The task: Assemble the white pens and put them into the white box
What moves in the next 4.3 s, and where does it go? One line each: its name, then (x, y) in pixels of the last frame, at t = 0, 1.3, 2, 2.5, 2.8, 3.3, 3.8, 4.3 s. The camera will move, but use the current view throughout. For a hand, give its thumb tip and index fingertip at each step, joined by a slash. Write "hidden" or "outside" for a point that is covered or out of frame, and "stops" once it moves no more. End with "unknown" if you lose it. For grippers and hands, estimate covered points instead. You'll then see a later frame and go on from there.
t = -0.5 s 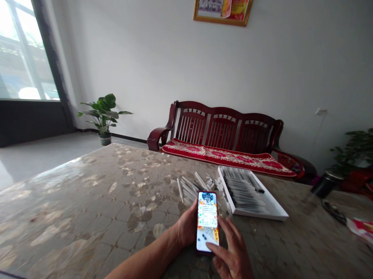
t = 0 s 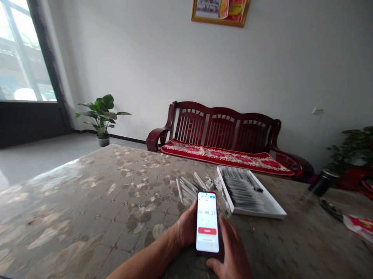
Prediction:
smartphone with red case: (207, 222) (205, 217) (204, 215) (204, 215) (206, 217) stops
right hand: (216, 254)/(221, 220) (222, 250)/(216, 234) (217, 254)/(209, 242) (221, 253)/(215, 236) (220, 246)/(214, 230) (222, 248)/(216, 231) (220, 248)/(215, 230) (218, 247)/(213, 229)

